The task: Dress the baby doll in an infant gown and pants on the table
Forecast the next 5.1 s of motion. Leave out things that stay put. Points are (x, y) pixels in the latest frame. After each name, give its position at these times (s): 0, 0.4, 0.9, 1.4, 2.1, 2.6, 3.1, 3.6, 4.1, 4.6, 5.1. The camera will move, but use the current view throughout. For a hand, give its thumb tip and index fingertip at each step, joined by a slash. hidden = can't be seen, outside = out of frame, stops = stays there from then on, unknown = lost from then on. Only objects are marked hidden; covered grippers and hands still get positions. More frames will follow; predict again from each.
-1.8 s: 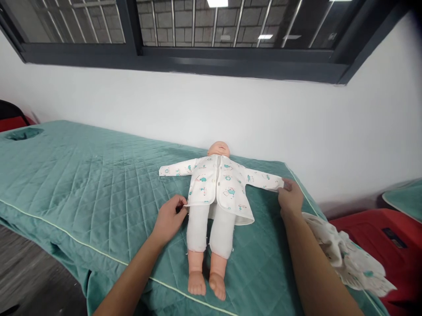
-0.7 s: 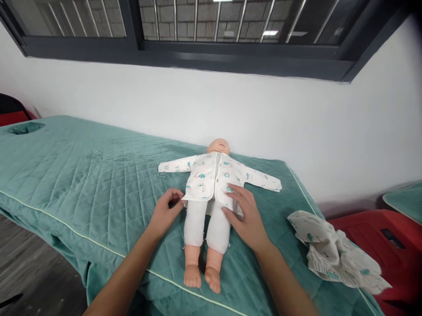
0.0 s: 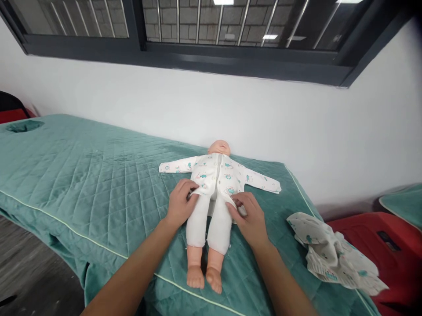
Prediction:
white printed infant pants: (334, 255) (334, 255) (334, 255) (325, 247) outside hidden hidden hidden hidden outside outside
left hand: (194, 190)/(197, 189) (172, 174)/(174, 177) (164, 185)/(159, 189) (176, 221)/(175, 221) (187, 236)/(191, 225) (139, 265)/(162, 266) unknown
right hand: (230, 203)/(230, 199) (257, 193)/(258, 194) (268, 223)/(276, 214) (330, 276)/(319, 254) (274, 234)/(279, 245) (256, 217)/(258, 157) unknown

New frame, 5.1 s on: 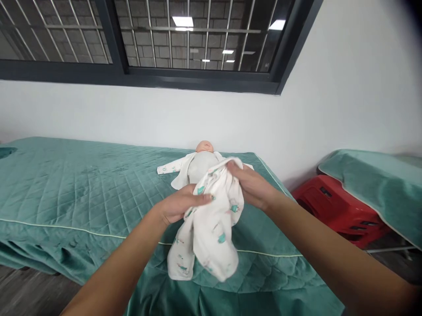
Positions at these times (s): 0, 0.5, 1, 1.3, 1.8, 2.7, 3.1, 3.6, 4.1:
white printed infant pants: (210, 219) (204, 215) (205, 230) (208, 240) (209, 238) (209, 205) (209, 202) (201, 201) (206, 203)
baby doll: (203, 162) (203, 162) (203, 162) (203, 162) (203, 162) (205, 171) (207, 172) (208, 168) (208, 168)
left hand: (214, 194)/(220, 189) (209, 187)/(213, 183) (223, 210)/(221, 211) (219, 224)/(218, 223) (227, 221)/(225, 221) (217, 177)/(215, 180) (216, 181)/(212, 183) (198, 181)/(203, 184) (202, 191)/(208, 188)
right hand: (222, 163)/(213, 169) (211, 186)/(205, 182) (225, 217)/(215, 212) (221, 230)/(215, 222) (228, 226)/(224, 217) (230, 189)/(229, 186) (228, 185)/(230, 186) (207, 181)/(207, 185) (215, 177)/(219, 178)

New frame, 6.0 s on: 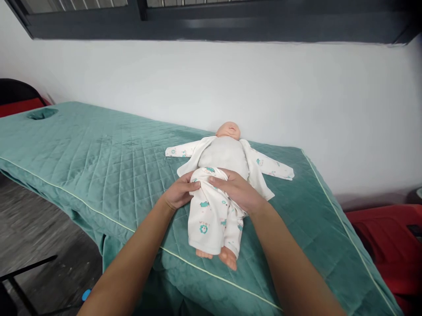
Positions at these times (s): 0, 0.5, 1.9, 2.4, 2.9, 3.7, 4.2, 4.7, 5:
white printed infant pants: (214, 212) (211, 214) (211, 210) (213, 210) (220, 236) (207, 247) (212, 239) (209, 218) (213, 211)
baby doll: (224, 162) (224, 162) (224, 162) (224, 162) (224, 162) (224, 179) (225, 175) (224, 170) (224, 167)
left hand: (203, 185)/(210, 179) (202, 179)/(208, 179) (205, 187)/(213, 181) (206, 187)/(210, 177) (205, 240)/(211, 235) (190, 259)/(188, 257) (191, 223)/(190, 219) (193, 186)/(195, 182) (199, 178)/(200, 171)
right hand: (209, 179)/(201, 174) (206, 202)/(195, 190) (208, 186)/(201, 183) (208, 189)/(202, 183) (210, 214)/(207, 209) (203, 230)/(212, 221) (208, 221)/(211, 212) (209, 211)/(208, 202) (213, 196)/(211, 193)

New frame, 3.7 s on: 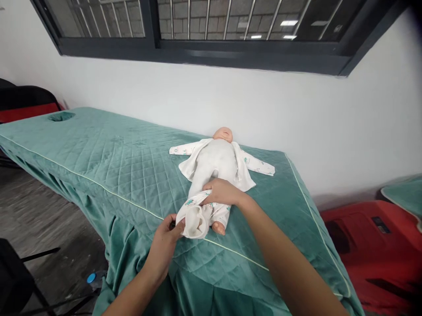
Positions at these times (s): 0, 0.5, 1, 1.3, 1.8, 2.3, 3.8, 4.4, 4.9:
white printed infant pants: (201, 215) (205, 209) (204, 198) (207, 193) (211, 189) (211, 190) stops
baby doll: (216, 168) (216, 165) (216, 163) (217, 161) (216, 147) stops
left hand: (189, 219)/(187, 222) (190, 196)/(189, 197) (191, 174)/(193, 172) (197, 169)/(197, 165) (195, 173)/(199, 169) (213, 170)/(211, 175) (201, 164)/(200, 164) (199, 159)/(197, 162) (198, 166)/(198, 166)
right hand: (198, 204)/(206, 199) (202, 195)/(205, 192) (203, 189)/(203, 185) (207, 180)/(206, 179) (224, 158)/(225, 166) (221, 168)/(224, 170) (231, 169)/(233, 166) (234, 175)/(235, 172) (233, 177)/(232, 172)

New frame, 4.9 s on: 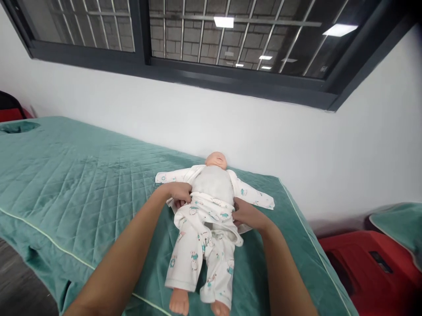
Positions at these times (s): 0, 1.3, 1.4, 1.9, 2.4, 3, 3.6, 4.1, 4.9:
left hand: (188, 202)/(188, 201) (188, 197)/(191, 200) (188, 196)/(189, 197) (204, 190)/(202, 190) (208, 192)/(204, 194) (200, 180)/(197, 181) (197, 180)/(196, 182) (197, 182)/(194, 187) (197, 181)/(193, 186)
right hand: (230, 216)/(228, 207) (230, 203)/(224, 201) (230, 204)/(224, 202) (237, 194)/(239, 196) (222, 206)/(228, 205) (234, 190)/(232, 189) (233, 191)/(239, 202) (233, 203)/(236, 200) (234, 206)/(233, 199)

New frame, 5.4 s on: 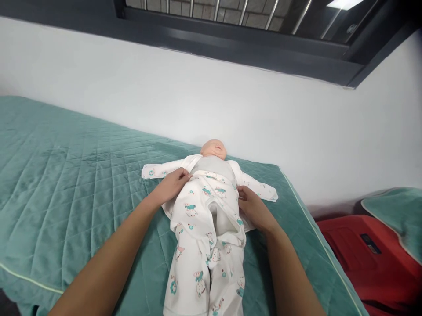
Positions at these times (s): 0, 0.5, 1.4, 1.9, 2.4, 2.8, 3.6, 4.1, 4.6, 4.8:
left hand: (191, 174)/(189, 181) (183, 196)/(190, 184) (185, 188)/(188, 190) (190, 189)/(200, 184) (194, 180)/(199, 181) (194, 187)/(201, 182) (195, 183)/(201, 179) (192, 168)/(196, 169) (211, 177)/(207, 177) (211, 168)/(206, 170)
right hand: (232, 201)/(231, 193) (231, 200)/(231, 193) (234, 197)/(231, 192) (231, 193)/(225, 188) (231, 193)/(228, 189) (232, 194)/(228, 188) (232, 191)/(229, 188) (236, 180)/(235, 179) (219, 183)/(228, 183) (220, 172)/(227, 180)

